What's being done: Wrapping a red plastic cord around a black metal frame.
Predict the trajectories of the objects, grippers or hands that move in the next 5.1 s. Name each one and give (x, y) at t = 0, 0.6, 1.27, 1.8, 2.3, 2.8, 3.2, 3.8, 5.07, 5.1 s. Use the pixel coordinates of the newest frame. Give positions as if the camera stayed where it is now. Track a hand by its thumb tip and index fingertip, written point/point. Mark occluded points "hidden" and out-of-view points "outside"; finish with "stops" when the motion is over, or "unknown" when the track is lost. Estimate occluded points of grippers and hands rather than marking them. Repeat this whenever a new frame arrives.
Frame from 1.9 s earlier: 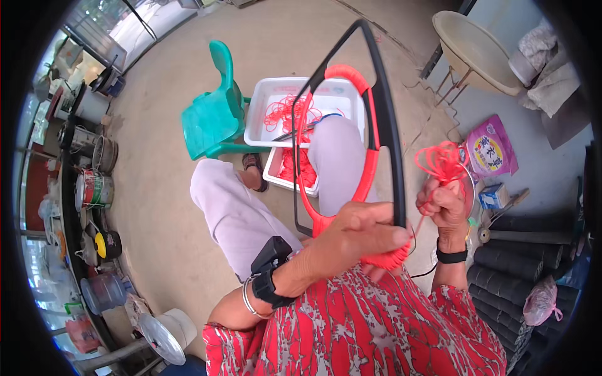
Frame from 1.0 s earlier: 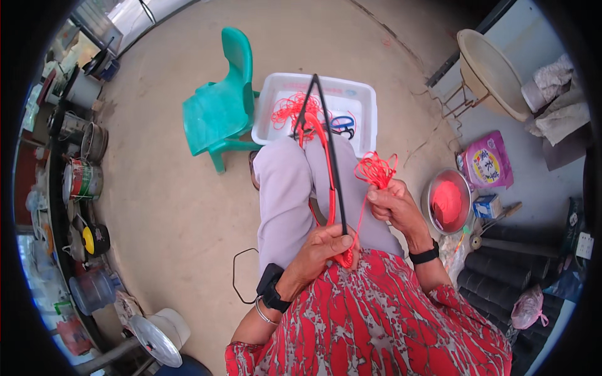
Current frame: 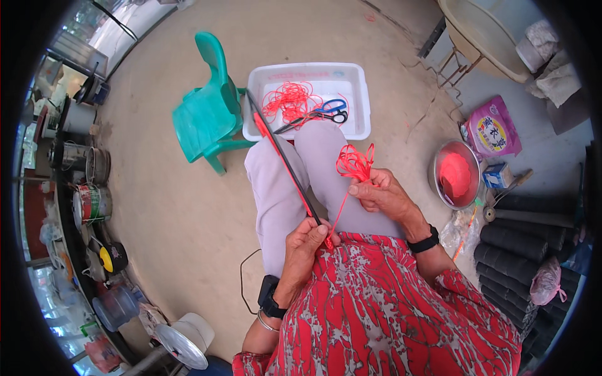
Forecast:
black metal frame with red wrapping: (287, 169) (282, 174) (301, 171) (307, 175) (307, 178) (306, 177) (308, 177) (309, 174) (305, 160) (305, 160)
bundle of red plastic cord: (357, 166) (354, 165) (370, 157) (390, 187) (395, 174) (393, 176) (385, 171) (373, 178) (303, 204) (302, 205)
left hand: (325, 226)/(331, 227) (311, 228)/(323, 229) (312, 211)/(326, 214) (322, 220)/(337, 223) (326, 227)/(340, 222) (327, 232)/(335, 221) (319, 220)/(335, 216) (322, 216)/(324, 211) (297, 208)/(272, 185) (302, 209)/(272, 184)
right hand: (354, 188)/(353, 187) (351, 187)/(350, 187) (363, 181)/(364, 181) (392, 222)/(392, 217) (392, 208)/(394, 205) (392, 208)/(394, 205) (383, 207)/(377, 190) (374, 221)/(360, 204) (317, 191)/(316, 184) (314, 197)/(314, 190)

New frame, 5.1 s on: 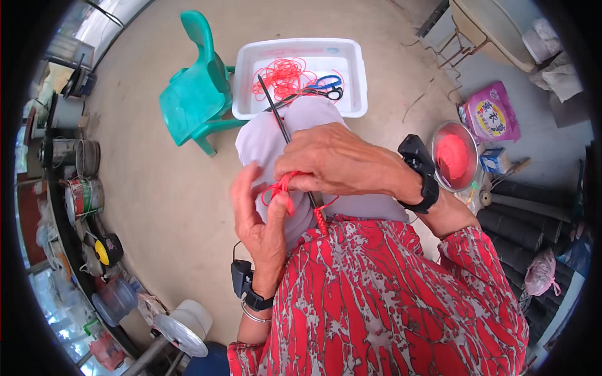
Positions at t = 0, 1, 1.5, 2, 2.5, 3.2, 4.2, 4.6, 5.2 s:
black metal frame with red wrapping: (285, 139) (285, 139) (294, 159) (283, 158) (283, 162) (278, 158) (277, 148) (270, 127) (270, 158)
bundle of red plastic cord: (283, 188) (310, 194) (401, 127) (197, 264) (207, 199) (184, 111) (180, 115) (177, 152) hidden
left hand: (282, 192)/(251, 166) (303, 195)/(311, 192) (322, 219)/(328, 205) (299, 215)/(305, 200) (311, 199)/(321, 206) (308, 195)/(324, 196) (319, 192)/(312, 192) (320, 182)/(314, 180) (287, 195)/(296, 207)
right hand: (295, 179)/(296, 172) (325, 193)/(316, 183) (414, 156)/(385, 164) (245, 302)/(236, 319) (245, 226)/(246, 261) (229, 120)/(220, 158) (235, 123)/(215, 177) (216, 163)/(201, 204) unknown

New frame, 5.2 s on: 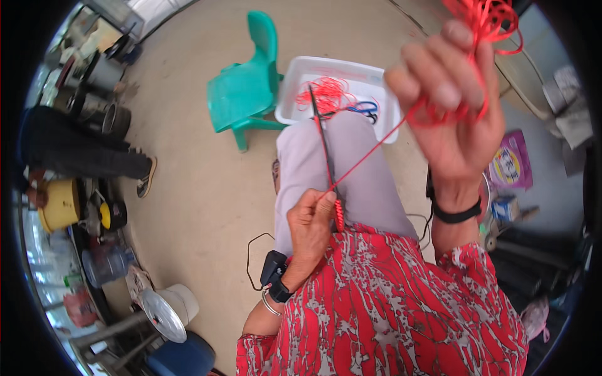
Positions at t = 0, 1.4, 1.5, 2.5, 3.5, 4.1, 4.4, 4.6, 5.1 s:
black metal frame with red wrapping: (326, 158) (339, 158) (339, 158) (338, 161) (336, 163) (341, 163) stops
bundle of red plastic cord: (482, 28) (330, 198) (332, 196) (402, 165) (413, 191) (421, 180) (422, 181) (423, 187) (390, 155)
left hand: (331, 193)/(335, 206) (325, 197)/(329, 206) (327, 197)/(331, 205) (346, 205)/(361, 205) (339, 208)/(351, 208) (369, 243)/(365, 211) (369, 237)/(363, 217) (371, 238)/(367, 217) (365, 211)/(361, 200)
right hand: (487, 39)/(467, 29) (356, 194)/(348, 180) (349, 197)/(341, 184) (402, 181)/(396, 172) (408, 211)/(416, 229) (419, 195)/(425, 216) (419, 197)/(426, 218) (415, 208)/(421, 223) (388, 185)/(380, 170)

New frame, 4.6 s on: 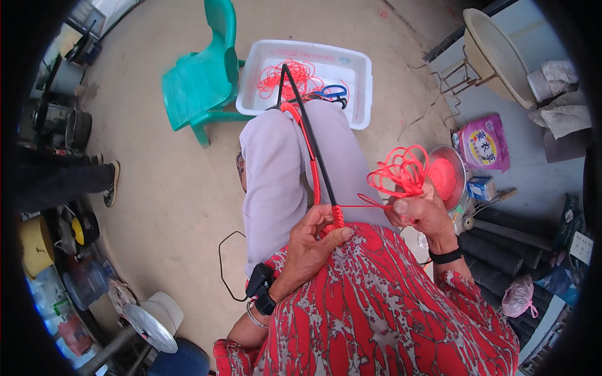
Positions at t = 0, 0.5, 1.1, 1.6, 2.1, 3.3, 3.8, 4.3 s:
bundle of red plastic cord: (403, 177) (365, 145) (384, 114) (300, 187) (300, 198) (521, 140) (368, 171) (336, 192)
left hand: (349, 233)/(342, 210) (341, 206)/(336, 195) (301, 186)/(313, 187) (302, 181)/(296, 166) (298, 201)/(302, 201) (328, 213)/(335, 208) (330, 213)/(334, 204) (337, 218)/(331, 196)
right hand: (396, 199)/(403, 215) (365, 179)/(355, 161) (393, 132)/(385, 132) (314, 183)/(309, 172) (339, 199)/(339, 193) (520, 168)/(510, 167) (368, 192)/(360, 184) (345, 219)/(334, 221)

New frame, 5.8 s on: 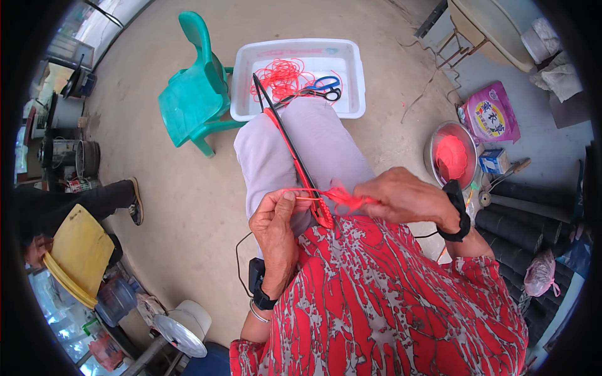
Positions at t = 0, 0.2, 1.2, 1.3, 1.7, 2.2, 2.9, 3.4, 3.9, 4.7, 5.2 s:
black metal frame with red wrapping: (294, 156) (294, 156) (294, 156) (294, 156) (294, 156) (299, 153) (286, 146) (305, 149) (310, 151) (322, 139) (321, 140)
bundle of red plastic cord: (346, 198) (345, 208) (320, 184) (318, 183) (395, 118) (478, 82) (373, 129) (373, 165) (379, 192) (406, 132) (413, 144)
left hand: (290, 192)/(299, 193) (292, 192)/(301, 193) (320, 189)/(323, 189) (316, 188)/(320, 188) (307, 178)/(318, 183) (328, 189)/(337, 188) (309, 176)/(321, 180) (319, 183)/(338, 184) (319, 183)/(339, 192) (372, 209)/(357, 183) (372, 208)/(357, 189)
right hand: (370, 205)/(369, 197) (351, 210)/(351, 207) (329, 196)/(318, 178) (328, 195)/(317, 176) (402, 129)/(382, 131) (478, 93)/(467, 94) (373, 148)/(365, 141) (366, 189)/(369, 196) (377, 213)/(372, 217) (406, 140)/(411, 163) (407, 157)/(417, 184)

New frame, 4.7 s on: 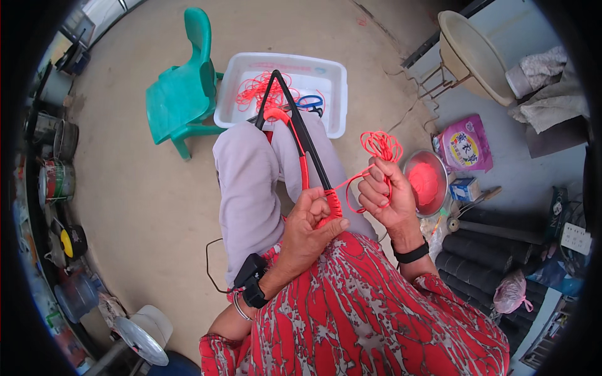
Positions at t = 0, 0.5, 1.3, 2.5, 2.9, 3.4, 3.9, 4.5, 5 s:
black metal frame with red wrapping: (303, 150) (301, 152) (296, 157) (282, 163) stops
bundle of red plastic cord: (383, 150) (389, 161) (359, 197) (347, 128) (285, 188) (288, 190) (300, 205) (451, 147) (355, 201)
left hand: (345, 220)/(332, 196) (345, 220)/(331, 202) (335, 220)/(317, 195) (272, 190)/(276, 183) (278, 187)/(275, 174) (281, 202)/(281, 203) (294, 204)/(299, 198) (312, 217)/(313, 207) (315, 219)/(310, 202)
right hand: (381, 158)/(385, 180) (382, 173)/(390, 199) (350, 224)/(343, 219) (356, 138)/(348, 124) (291, 192)/(283, 174) (317, 198)/(313, 191) (316, 204)/(307, 192) (439, 175)/(422, 181) (368, 216)/(365, 220)

